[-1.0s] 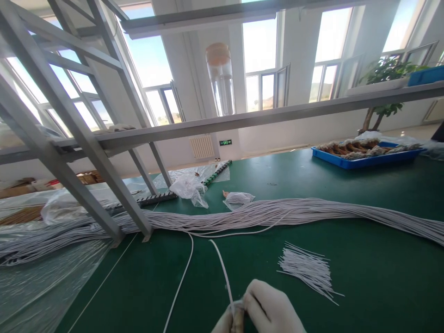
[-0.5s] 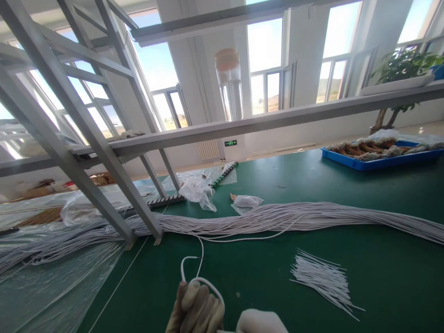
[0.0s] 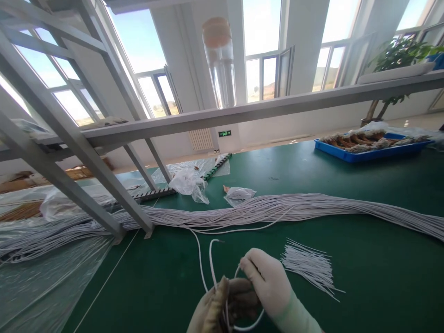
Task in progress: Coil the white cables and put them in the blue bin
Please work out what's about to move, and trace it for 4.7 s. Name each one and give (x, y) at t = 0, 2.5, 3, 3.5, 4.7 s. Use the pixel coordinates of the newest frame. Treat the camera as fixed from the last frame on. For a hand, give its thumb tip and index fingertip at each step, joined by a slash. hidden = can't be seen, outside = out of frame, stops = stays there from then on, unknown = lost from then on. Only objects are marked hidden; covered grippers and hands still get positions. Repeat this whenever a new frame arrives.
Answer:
white cable: (232, 301) (199, 291) (201, 279) (226, 286) (227, 283)
left hand: (234, 274)/(247, 285) (197, 279)/(198, 265) (194, 300)/(182, 272) (231, 286)/(233, 290) (215, 285)/(220, 275)

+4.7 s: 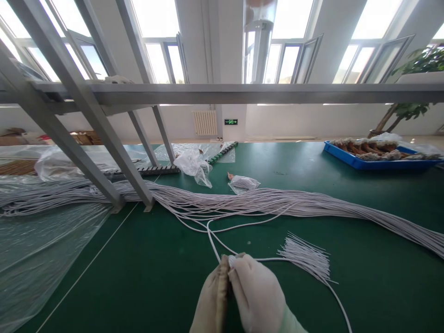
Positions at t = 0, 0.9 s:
white cable: (230, 265) (220, 272)
left hand: (218, 265)/(223, 256) (215, 254)/(226, 264)
right hand: (230, 270)/(229, 284) (221, 287)/(223, 300)

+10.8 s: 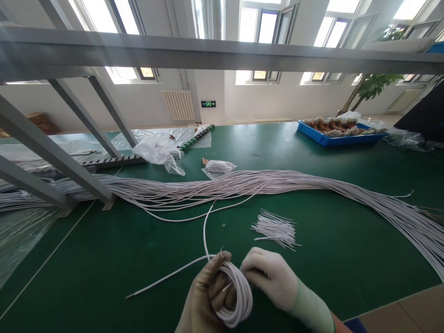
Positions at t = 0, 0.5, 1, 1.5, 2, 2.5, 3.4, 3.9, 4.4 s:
white cable: (239, 292) (238, 287) (236, 293) (241, 296) (241, 299) (241, 300) (237, 306) stops
white twist tie: (229, 285) (233, 289) (245, 268) (238, 263) (235, 265) (238, 271) (232, 282) (240, 287) (242, 289)
left hand: (218, 266)/(221, 259) (221, 269)/(223, 258) (229, 279)/(228, 262) (236, 282)/(235, 267) (245, 275)/(235, 262) (231, 277)/(233, 269) (231, 276)/(225, 285) (231, 273)/(233, 280) (229, 266)/(233, 278)
right hand: (243, 272)/(240, 278) (239, 297)/(226, 267) (235, 276)/(231, 245) (242, 264)/(233, 254) (236, 261)/(229, 260) (239, 268)/(238, 269) (249, 280)/(228, 278) (243, 289)/(241, 287) (242, 290)/(244, 299)

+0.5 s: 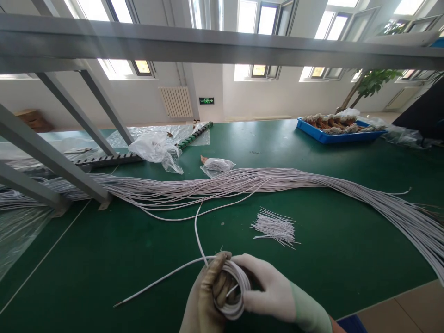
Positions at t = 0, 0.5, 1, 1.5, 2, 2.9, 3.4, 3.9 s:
white cable: (237, 287) (236, 292) (241, 296) (240, 300) (240, 300) (237, 307) stops
white twist tie: (232, 290) (244, 267) (238, 262) (234, 265) (237, 271) (232, 282) (239, 288) (242, 289)
left hand: (220, 268)/(222, 257) (228, 278)/(228, 261) (236, 281)/(235, 266) (244, 275)/(234, 261) (231, 277)/(232, 268) (231, 277)/(224, 286) (231, 273)/(233, 280) (228, 266)/(232, 278)
right hand: (239, 298)/(225, 266) (234, 275)/(230, 244) (241, 264)/(233, 254) (235, 261)/(229, 260) (239, 268)/(237, 268) (248, 280)/(227, 279) (242, 290)/(240, 287) (242, 290)/(244, 299)

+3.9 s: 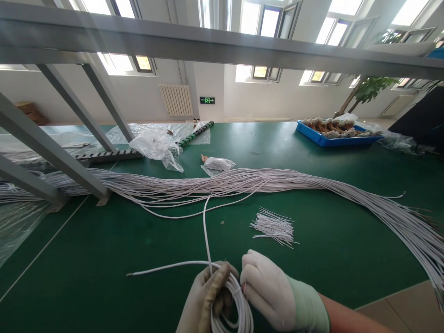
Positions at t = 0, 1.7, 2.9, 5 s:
white cable: (237, 303) (230, 303) (230, 303) (222, 279)
white twist tie: (242, 287) (233, 283) (234, 276) hidden
left hand: (230, 263)/(233, 276) (229, 276)/(226, 271) (229, 269)/(229, 277) unknown
right hand: (243, 288)/(244, 297) (235, 290)/(230, 285) (233, 284)/(244, 291) (225, 266)/(218, 268)

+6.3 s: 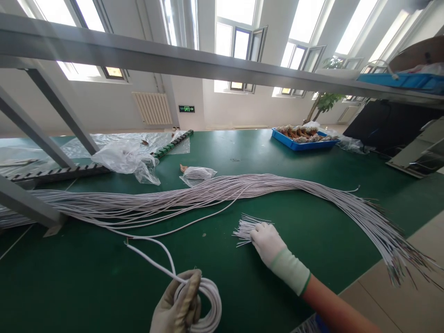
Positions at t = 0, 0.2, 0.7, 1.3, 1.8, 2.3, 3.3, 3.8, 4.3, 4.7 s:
white cable: (208, 301) (207, 301) (210, 304) (213, 310) (214, 302) (212, 305) (213, 314) (214, 323) (220, 320) (211, 296)
white twist tie: hidden hidden (245, 242) (203, 305) (208, 312) (205, 283) (212, 275) (212, 296) (223, 297) (221, 285)
left hand: (193, 281)/(191, 277) (193, 278)/(190, 277) (196, 274)/(198, 274) (194, 276)/(196, 275) (194, 274)/(197, 274) (197, 272)/(197, 273) (208, 290)/(205, 282) (205, 296)/(207, 293) (201, 286)/(210, 282) (227, 295)/(225, 286)
right hand: (256, 239)/(253, 241) (255, 240)/(254, 242) (254, 241)/(247, 242) (216, 288)/(212, 292) (206, 319)/(200, 273) (208, 292)/(202, 262) (224, 252)/(212, 251) (215, 304)/(208, 296) (224, 302)/(230, 301) (218, 279)/(229, 286)

